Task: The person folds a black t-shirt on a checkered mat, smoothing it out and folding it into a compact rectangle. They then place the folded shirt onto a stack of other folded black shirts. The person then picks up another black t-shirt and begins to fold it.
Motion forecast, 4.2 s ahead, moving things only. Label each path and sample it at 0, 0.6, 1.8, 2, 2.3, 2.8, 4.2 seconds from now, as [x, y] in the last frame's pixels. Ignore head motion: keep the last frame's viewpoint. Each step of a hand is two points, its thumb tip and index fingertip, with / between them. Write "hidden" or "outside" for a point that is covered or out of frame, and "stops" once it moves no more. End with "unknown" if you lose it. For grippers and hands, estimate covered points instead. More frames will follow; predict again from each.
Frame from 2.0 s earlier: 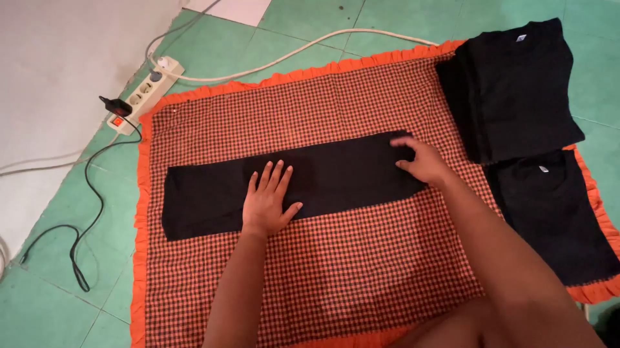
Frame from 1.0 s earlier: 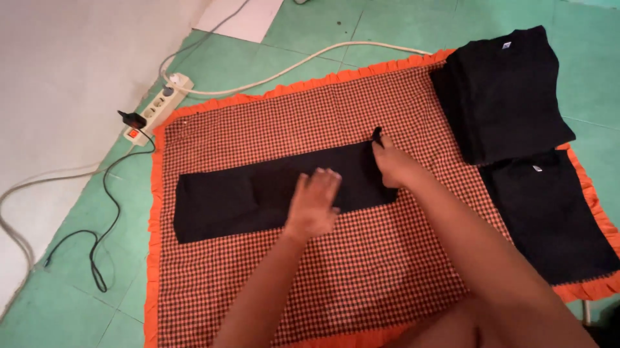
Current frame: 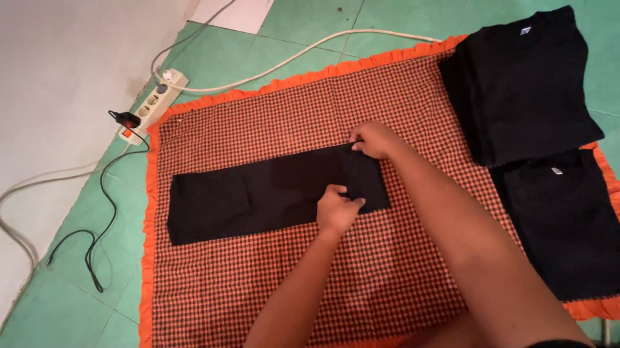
black t-shirt: [279, 193] [282, 198] [418, 210] stops
left hand: [362, 201]/[345, 192] [365, 182]/[357, 152] [550, 282]/[577, 252] [556, 282]/[580, 252] [553, 282]/[576, 251] [540, 280]/[564, 248] [509, 268]/[518, 248]
right hand: [352, 149]/[352, 142] [373, 194]/[368, 161] outside outside outside outside [543, 248]/[603, 221]

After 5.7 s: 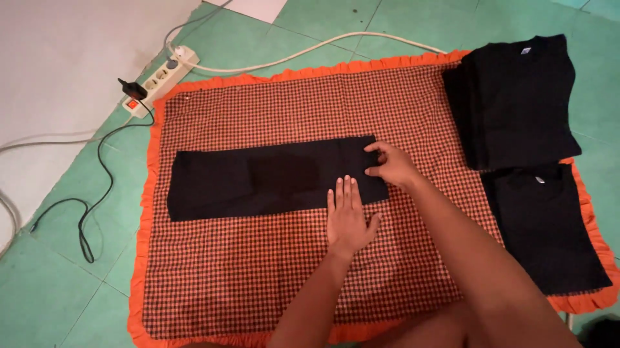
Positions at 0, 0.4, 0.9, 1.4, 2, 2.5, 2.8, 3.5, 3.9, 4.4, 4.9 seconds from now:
black t-shirt: [279, 179] [276, 179] [261, 182] [203, 191] [144, 203] [177, 190] [159, 189] [156, 191] [161, 189] [150, 188] [124, 188]
left hand: [380, 216]/[353, 182] [380, 217]/[354, 182] [368, 186]/[351, 157] [297, 144]/[305, 142] [210, 167]/[229, 159] [203, 203]/[200, 166] [198, 202]/[191, 162] [191, 203]/[187, 198] [192, 215]/[191, 198] [180, 213]/[179, 220] [187, 159]/[182, 149]
right hand: [367, 170]/[367, 149] [364, 175]/[359, 151] [362, 176]/[357, 141] [301, 175]/[308, 130] [190, 200]/[195, 146] [194, 160]/[190, 142] [193, 163]/[185, 152] [193, 161]/[198, 157] [197, 157]/[201, 151] [196, 155]/[200, 147] [215, 180]/[212, 140]

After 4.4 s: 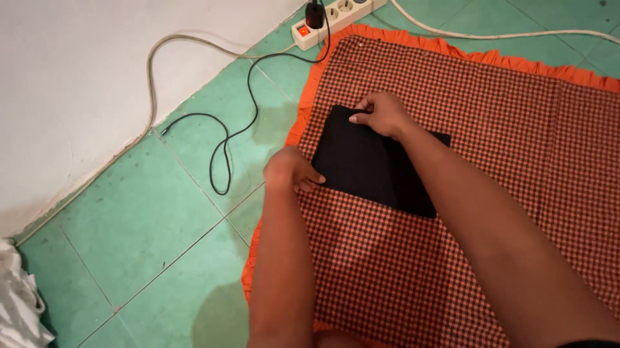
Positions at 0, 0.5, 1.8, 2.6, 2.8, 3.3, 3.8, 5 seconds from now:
left hand: [326, 183]/[313, 186] [359, 125]/[356, 112] [397, 160]/[387, 130] [342, 126]/[335, 112] [330, 130]/[322, 127] [336, 127]/[341, 117] [365, 130]/[373, 121] [377, 154]/[355, 117]
right hand: [351, 120]/[356, 112] [388, 164]/[405, 116] [399, 174]/[402, 145] [385, 201]/[414, 148] [385, 201]/[414, 148] [385, 200]/[414, 147] [368, 180]/[380, 126] [396, 219]/[422, 148]

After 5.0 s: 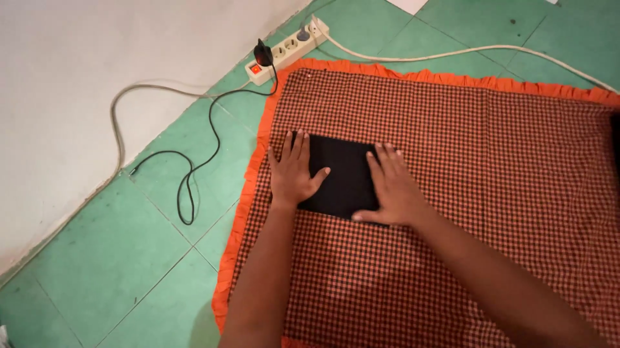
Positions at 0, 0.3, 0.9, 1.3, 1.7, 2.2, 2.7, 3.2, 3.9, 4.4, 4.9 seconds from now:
left hand: [330, 167]/[307, 136] [331, 164]/[316, 136] [328, 163]/[317, 136] [319, 159]/[307, 140] [335, 177]/[319, 145] [307, 161]/[287, 136] [320, 156]/[308, 137] [325, 174]/[301, 146] stops
right hand: [352, 225]/[369, 157] [324, 209]/[345, 158] [325, 217]/[347, 159] [325, 218]/[347, 158] [327, 218]/[347, 158] [324, 218]/[346, 158] [326, 219]/[345, 159] [325, 220]/[339, 163] [387, 218]/[373, 207] [388, 211]/[379, 207] [380, 203]/[376, 199]

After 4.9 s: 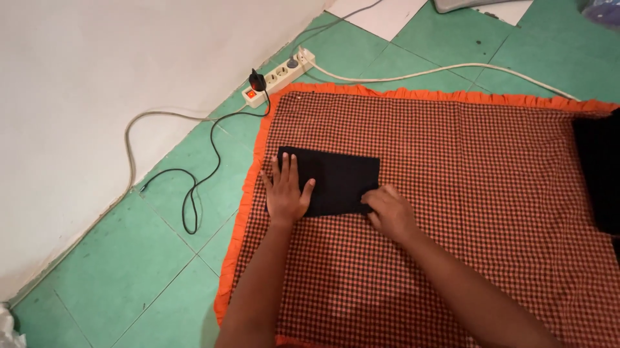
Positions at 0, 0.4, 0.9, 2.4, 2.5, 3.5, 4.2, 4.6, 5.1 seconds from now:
black t-shirt: [324, 184] [323, 182] [322, 178] [495, 278] [495, 278] [489, 274] [481, 276] [475, 270] [472, 268]
left hand: [315, 179]/[294, 157] [333, 227]/[319, 170] [319, 207]/[319, 168] [485, 206]/[467, 199] [481, 202]/[461, 193] [326, 187]/[298, 157] [373, 209]/[366, 207] [477, 294]/[447, 275] [456, 286]/[428, 271]
right hand: [366, 207]/[362, 203] [360, 197]/[360, 196] [356, 195]/[353, 189] [545, 301]/[546, 302] [548, 303]/[548, 299] [454, 292]/[480, 235] [478, 262]/[502, 232] [496, 253]/[510, 247] [499, 255]/[506, 250]

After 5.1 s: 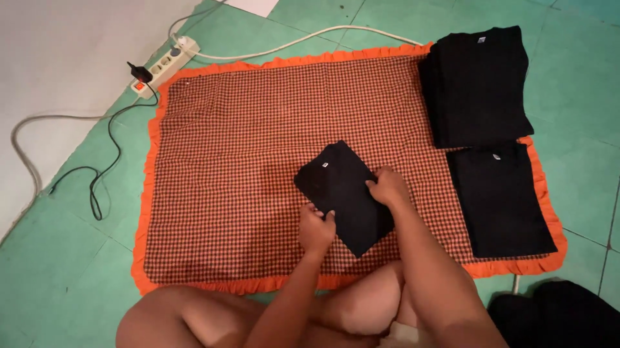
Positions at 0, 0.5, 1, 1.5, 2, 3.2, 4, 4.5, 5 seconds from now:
black t-shirt: [347, 197] [347, 197] [346, 199] [390, 186] [536, 204] [515, 203] stops
left hand: [331, 213]/[311, 207] [332, 209]/[326, 215] [342, 212]/[322, 187] [375, 204]/[353, 159] [510, 218]/[504, 166] [487, 182]/[479, 156] [482, 178]/[471, 150] [488, 227]/[487, 198] [483, 204]/[487, 167]
right hand: [368, 183]/[377, 178] [367, 180]/[375, 178] [374, 192]/[353, 173] [416, 177]/[403, 144] [571, 208]/[562, 171] [531, 177]/[526, 160] [526, 178]/[529, 153] [545, 223]/[552, 196] [481, 216]/[528, 184]

